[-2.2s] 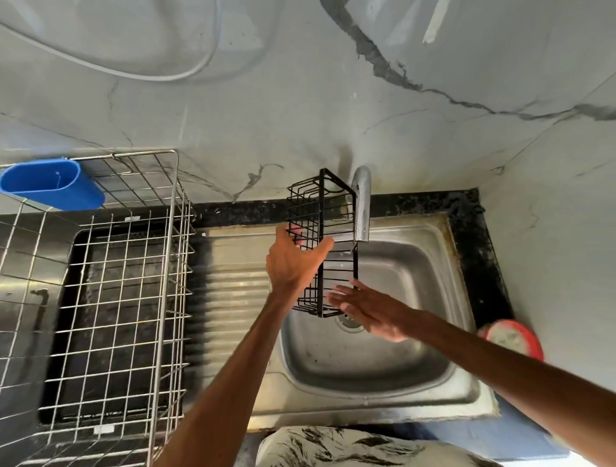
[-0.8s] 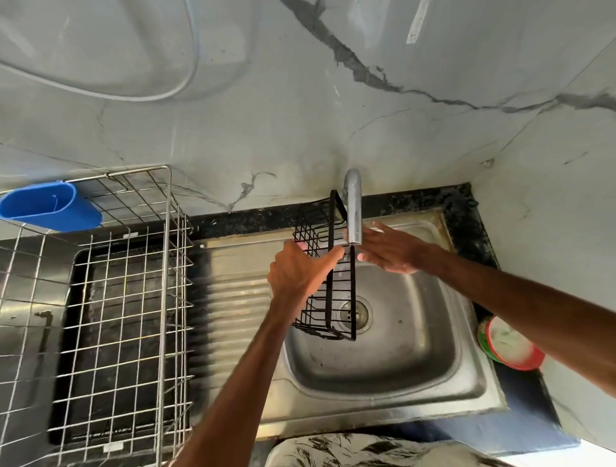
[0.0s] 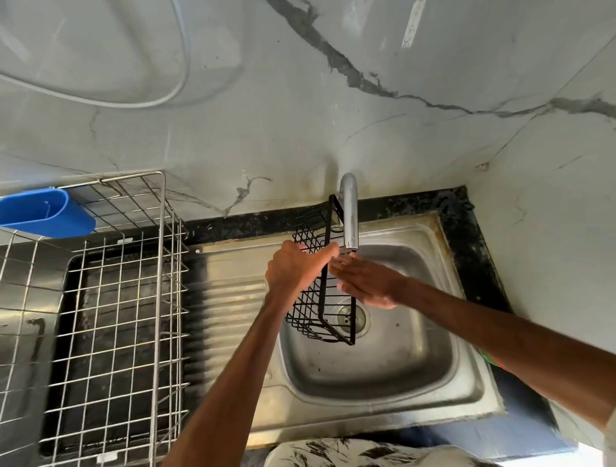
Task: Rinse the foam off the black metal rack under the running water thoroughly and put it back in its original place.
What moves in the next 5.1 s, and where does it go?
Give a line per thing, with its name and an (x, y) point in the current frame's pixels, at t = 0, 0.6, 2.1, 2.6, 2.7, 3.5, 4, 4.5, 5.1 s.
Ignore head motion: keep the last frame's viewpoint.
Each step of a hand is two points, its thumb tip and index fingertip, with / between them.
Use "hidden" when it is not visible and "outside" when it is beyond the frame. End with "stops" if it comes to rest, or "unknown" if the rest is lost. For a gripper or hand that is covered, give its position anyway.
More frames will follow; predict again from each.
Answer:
black wire rack: (322, 272) (324, 270) (309, 266) (311, 263) (311, 260) (308, 237) (320, 241) (312, 240) (317, 239)
left hand: (336, 245)/(310, 260) (323, 256)/(301, 257) (311, 277)/(286, 271) (310, 276)/(287, 264) (312, 277)/(288, 264) (343, 277)/(293, 256) (349, 283)/(304, 259) (335, 280)/(297, 260) (331, 277)/(297, 254)
right hand: (340, 284)/(330, 262) (349, 323)/(342, 326) (357, 253)/(354, 246) (342, 223)/(340, 226) (344, 223)/(340, 225) (351, 249)/(350, 249) (367, 249)/(366, 248) (341, 266)/(336, 252) (349, 272)/(343, 250)

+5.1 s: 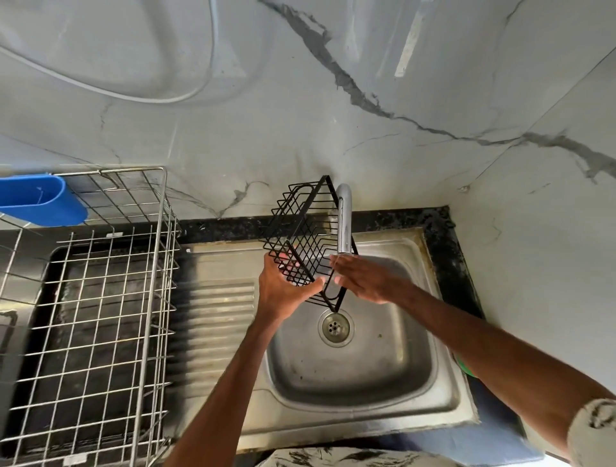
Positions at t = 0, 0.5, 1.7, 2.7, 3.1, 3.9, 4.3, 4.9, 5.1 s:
black wire rack: (311, 244) (305, 234) (304, 233) (295, 261) (293, 261) (296, 258) (302, 319) (318, 336) (317, 333)
left hand: (322, 280)/(290, 257) (318, 275)/(288, 255) (320, 273)/(284, 252) (305, 291)/(272, 275) (304, 289)/(269, 275) (305, 286)/(272, 272) (318, 292)/(288, 322) (332, 347)/(329, 343) (276, 347)/(239, 315)
right hand: (338, 277)/(333, 257) (325, 280)/(317, 275) (328, 279)/(320, 275) (349, 260)/(343, 251) (340, 242)/(341, 238) (343, 238)/(337, 237) (308, 329)/(307, 318) (304, 366)/(373, 304) (313, 367)/(372, 302)

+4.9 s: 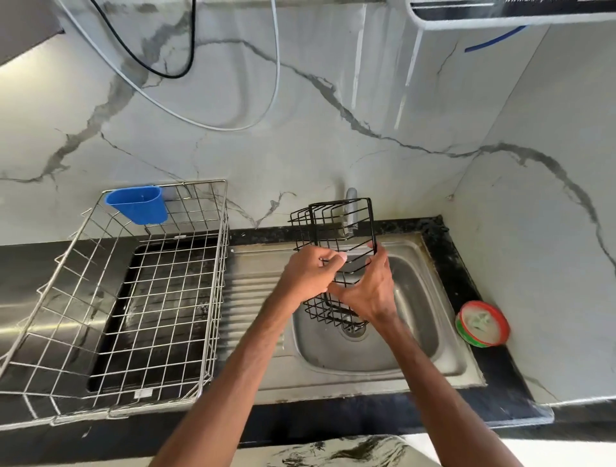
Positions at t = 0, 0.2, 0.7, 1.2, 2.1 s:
black wire rack: (334, 260) (334, 260) (322, 261) (312, 266) (115, 272)
left hand: (343, 254)/(342, 261) (307, 255)/(282, 244) (302, 258)/(297, 258) (292, 267)/(288, 260) (88, 261)/(89, 259)
right hand: (325, 284)/(372, 246) (331, 274)/(372, 245) (326, 271)/(353, 242) (315, 281)/(348, 254) (102, 274)/(166, 265)

